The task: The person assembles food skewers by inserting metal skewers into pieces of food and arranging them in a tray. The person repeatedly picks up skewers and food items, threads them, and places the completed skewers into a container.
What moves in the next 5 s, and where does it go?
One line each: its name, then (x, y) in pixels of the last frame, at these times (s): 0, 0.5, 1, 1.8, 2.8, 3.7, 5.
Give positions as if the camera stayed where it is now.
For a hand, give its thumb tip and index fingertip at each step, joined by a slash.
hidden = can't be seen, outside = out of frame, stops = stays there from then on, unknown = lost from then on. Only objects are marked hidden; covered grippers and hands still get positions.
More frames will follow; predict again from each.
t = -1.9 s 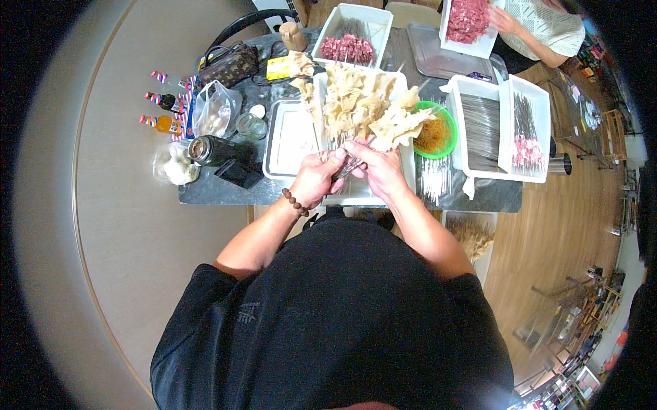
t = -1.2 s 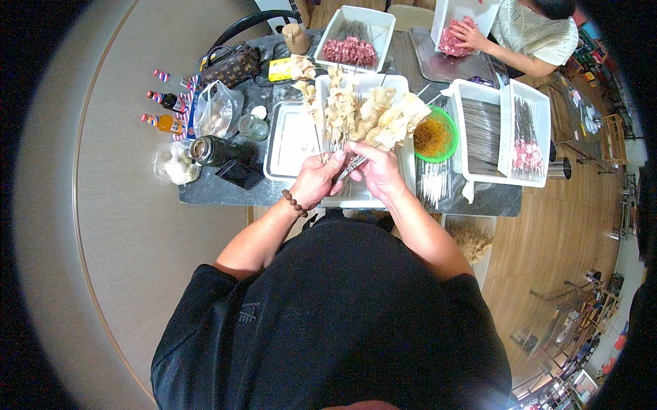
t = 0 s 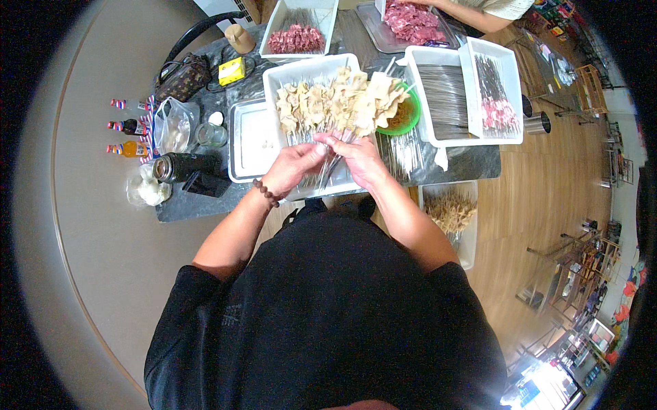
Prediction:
bunch of pale food skewers: (341, 111) (322, 109) (302, 94) (300, 93) (308, 103) (292, 104) (258, 170)
left hand: (321, 149)/(326, 153) (324, 149)/(331, 159) (308, 142)/(313, 146) (305, 141)/(312, 149) (303, 142)/(312, 153) (302, 146)/(310, 146) (325, 176)/(330, 170)
right hand: (328, 139)/(321, 134) (310, 138)/(302, 143) (315, 127)/(313, 126) (308, 128)/(309, 129) (304, 132)/(305, 133) (318, 137)/(314, 142) (341, 173)/(341, 181)

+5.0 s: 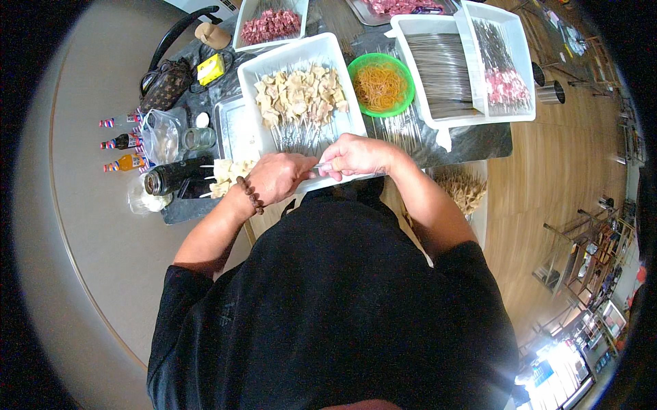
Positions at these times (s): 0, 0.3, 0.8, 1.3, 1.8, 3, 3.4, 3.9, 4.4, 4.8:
bunch of pale food skewers: (238, 176) (207, 199) (194, 199) (201, 180) (210, 183) (239, 134) (239, 155) (271, 163) (401, 193) (484, 236)
yellow rubber band: hidden hidden hidden (393, 82) (317, 117) (347, 155) (337, 198) (357, 204) hidden hidden
left hand: (309, 173)/(313, 165) (267, 174)/(271, 166) (236, 177)/(234, 179) (241, 164)/(237, 167) (290, 144)/(280, 147) (316, 157)/(315, 154) (314, 181)/(309, 178) (353, 190)/(349, 186) (406, 252)/(409, 250) (437, 282)/(443, 277)
right hand: (325, 168)/(327, 175) (369, 91)/(369, 93) (383, 83)/(389, 81) (400, 73)/(396, 71) (319, 123)/(317, 107) (367, 143)/(364, 144) (355, 169)/(358, 173) (363, 199)/(361, 199) (440, 227)/(432, 222) (466, 259)/(466, 247)

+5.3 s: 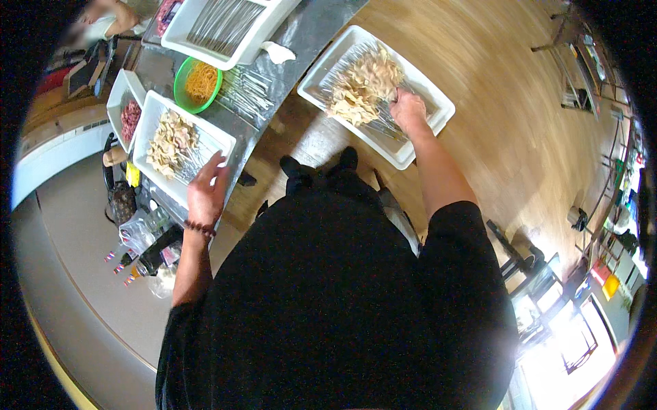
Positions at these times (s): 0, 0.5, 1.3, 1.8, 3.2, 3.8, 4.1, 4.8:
bunch of pale food skewers: hidden hidden (186, 137) (194, 127) (169, 136) (158, 144) (154, 145) (140, 140)
left hand: (224, 170)/(220, 155) (199, 174)/(193, 172) (193, 196)/(195, 191) (196, 190)/(198, 185) (184, 152)/(197, 148) (178, 158)/(187, 146) (180, 161)/(185, 145) (166, 155)/(171, 144)
right hand: (394, 104)/(397, 96) (371, 90)/(373, 84) (201, 167)/(213, 160) (207, 156)/(217, 147) (189, 156)/(194, 157) (193, 166)/(195, 178) (194, 167)/(195, 177) (188, 133)/(178, 151)

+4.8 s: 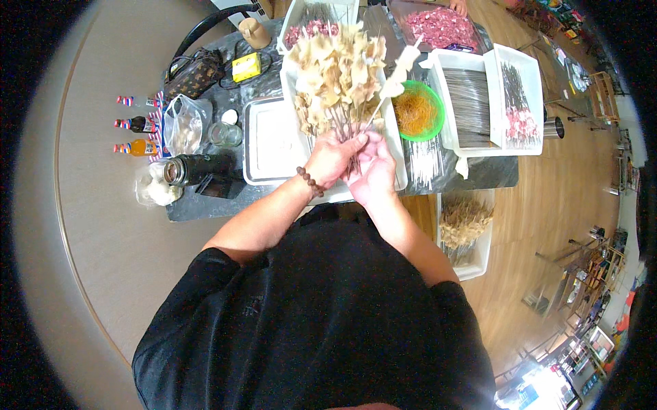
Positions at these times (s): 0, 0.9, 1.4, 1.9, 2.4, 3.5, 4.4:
bunch of pale food skewers: (344, 80) (301, 89) (353, 107) (344, 78) (345, 33) (287, 77) (266, 96)
single pale food skewer: hidden hidden hidden hidden hidden (345, 94) (364, 113)
left hand: (365, 136)/(372, 132) (307, 136)/(317, 136) (340, 157)/(342, 166) (338, 126)/(345, 135) (376, 112)/(395, 119) (298, 141)/(308, 143) (279, 152)/(289, 152)
right hand: (383, 139)/(358, 135) (341, 131)/(337, 133) (328, 147)/(322, 145) (358, 121)/(337, 128) (400, 108)/(377, 110) (356, 146)/(352, 145) (368, 137)/(368, 137)

